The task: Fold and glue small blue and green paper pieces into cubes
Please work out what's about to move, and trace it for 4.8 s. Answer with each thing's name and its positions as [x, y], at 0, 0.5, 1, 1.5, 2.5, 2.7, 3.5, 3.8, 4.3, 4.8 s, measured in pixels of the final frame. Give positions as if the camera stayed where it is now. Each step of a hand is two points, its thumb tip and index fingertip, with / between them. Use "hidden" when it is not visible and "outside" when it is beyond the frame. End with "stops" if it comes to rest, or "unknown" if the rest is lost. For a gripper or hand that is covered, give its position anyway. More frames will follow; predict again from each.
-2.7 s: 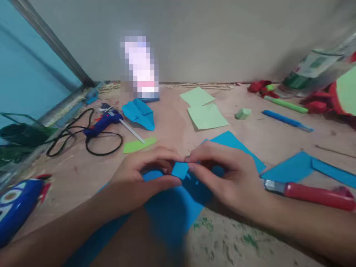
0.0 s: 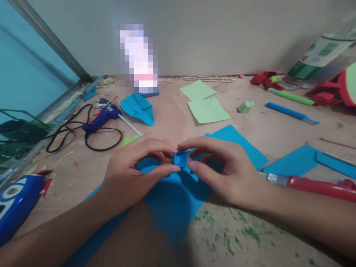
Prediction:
small blue folded paper cube: [181, 159] [182, 158] [179, 162] [181, 163] [181, 168] [180, 168] [180, 170] [182, 170] [182, 171] [180, 165]
left hand: [180, 164]/[178, 156] [173, 157]/[178, 153] [172, 158]/[175, 164] [172, 157]/[177, 160] [172, 165]/[181, 165] [174, 166]/[181, 166] [174, 169]/[181, 174] [175, 168]/[182, 168] [174, 167]/[186, 168] [176, 161]/[181, 166]
right hand: [189, 161]/[177, 150] [183, 159]/[177, 147] [181, 165]/[173, 156] [180, 169]/[179, 160] [179, 166]/[178, 162] [178, 167]/[177, 165] [176, 168]/[176, 169] [179, 166]/[177, 167] [178, 166]/[177, 166] [176, 165]/[179, 161]

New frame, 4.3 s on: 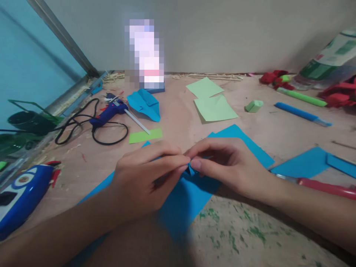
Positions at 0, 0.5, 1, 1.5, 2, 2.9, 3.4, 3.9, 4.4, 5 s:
small blue folded paper cube: [190, 168] [188, 162] [187, 156] [187, 151] [216, 127] [297, 144] [230, 175] [235, 181] [232, 178] [232, 183]
small green folded paper cube: [254, 106] [254, 106] [254, 106] [254, 106] [254, 106] [223, 152] [209, 169] [209, 172] [210, 173] [211, 177]
left hand: [182, 164]/[194, 165] [185, 157]/[189, 163] [183, 153]/[184, 153] [183, 157]/[185, 162] [185, 120]/[185, 123] [244, 149]/[220, 138] [224, 174]/[211, 159] [216, 173]/[215, 164] [223, 177]/[214, 164] [225, 182]/[216, 168]
right hand: [186, 162]/[185, 162] [184, 161]/[187, 158] [187, 156]/[188, 153] [188, 160]/[190, 147] [219, 129]/[217, 123] [311, 165]/[272, 135] [233, 183]/[225, 171] [238, 185]/[230, 177] [238, 188]/[231, 186] [237, 191]/[232, 193]

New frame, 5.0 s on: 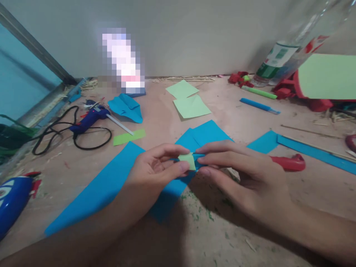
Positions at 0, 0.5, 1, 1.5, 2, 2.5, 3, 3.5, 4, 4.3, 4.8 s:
small blue folded paper cube: [198, 161] [200, 162] [201, 164] [198, 161] [201, 160] [199, 161] [198, 160] [197, 164] [197, 168] stops
left hand: [195, 162]/[189, 153] [193, 170]/[191, 156] [196, 172]/[194, 156] [191, 158]/[190, 150] [200, 173]/[193, 155] [196, 168]/[192, 153] [194, 163]/[191, 150] [196, 159]/[193, 157] [196, 167]/[193, 160] stops
right hand: [203, 166]/[198, 168] [200, 167]/[201, 161] [199, 169]/[201, 161] [200, 168]/[195, 154] [199, 162]/[199, 157] [196, 164]/[196, 156] [197, 164]/[200, 151] [198, 169]/[197, 163] [199, 171]/[199, 169] [197, 172]/[200, 168] [196, 171]/[199, 164]

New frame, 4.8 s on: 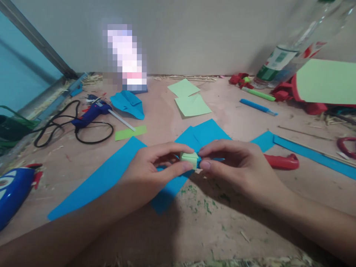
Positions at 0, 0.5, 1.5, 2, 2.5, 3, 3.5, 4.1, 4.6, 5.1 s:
small blue folded paper cube: [199, 161] [199, 162] [207, 148] [202, 150] [210, 140] [212, 136] stops
small green folded paper cube: [190, 159] [190, 161] [181, 151] [183, 150] [184, 154] [190, 158] [198, 163] [195, 160] [192, 155] [194, 158]
left hand: [195, 163]/[196, 155] [193, 162]/[197, 154] [180, 143]/[184, 145] [186, 157]/[185, 144] [187, 156]/[187, 146] [190, 162]/[195, 154] [194, 169]/[199, 161] [189, 162]/[197, 157] [190, 155]/[189, 147] [193, 164]/[194, 152]
right hand: [197, 165]/[200, 159] [195, 163]/[198, 161] [211, 144]/[211, 142] [206, 155]/[203, 142] [208, 137]/[208, 133] [195, 158]/[195, 165] [198, 168]/[199, 168] [199, 164]/[196, 167] [196, 158]/[199, 160] [195, 165]/[192, 168]

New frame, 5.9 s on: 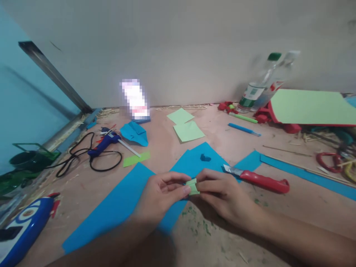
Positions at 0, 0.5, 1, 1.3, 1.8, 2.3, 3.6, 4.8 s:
small green folded paper cube: [192, 187] [191, 189] [191, 188] [188, 184] [189, 181] [191, 180] [195, 176] [213, 142]
left hand: [196, 189]/[191, 181] [200, 196]/[193, 183] [205, 204]/[194, 187] [200, 200]/[192, 182] [195, 196]/[191, 182] [195, 198]/[195, 185] [187, 190]/[189, 175] [28, 145]/[31, 133]
right hand: [192, 190]/[192, 202] [192, 197]/[197, 210] [193, 196]/[193, 208] [191, 200]/[188, 206] [192, 199]/[185, 202] [191, 198]/[197, 209] [196, 189]/[193, 177] [227, 136]/[222, 127]

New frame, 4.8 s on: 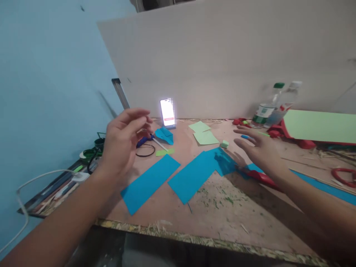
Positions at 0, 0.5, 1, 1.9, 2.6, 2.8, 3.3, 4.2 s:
red utility knife: [260, 178] [260, 178] [269, 181] [279, 153] stops
long blue paper strip: [323, 188] [323, 188] [323, 188] [323, 188] [347, 196] outside [337, 199] [200, 163]
left hand: [148, 120]/[150, 116] [161, 169]/[164, 167] [185, 177]/[187, 172] [190, 162]/[188, 162] [190, 167]/[188, 168] [189, 167]/[188, 168] [202, 171]/[206, 160] [198, 174]/[196, 164]
right hand: [234, 138]/[232, 133] [264, 168]/[256, 166] [277, 187]/[270, 184] [285, 154]/[285, 149] [330, 198]/[327, 200] [332, 194]/[336, 202] [268, 171]/[272, 182] [207, 175]/[210, 171]

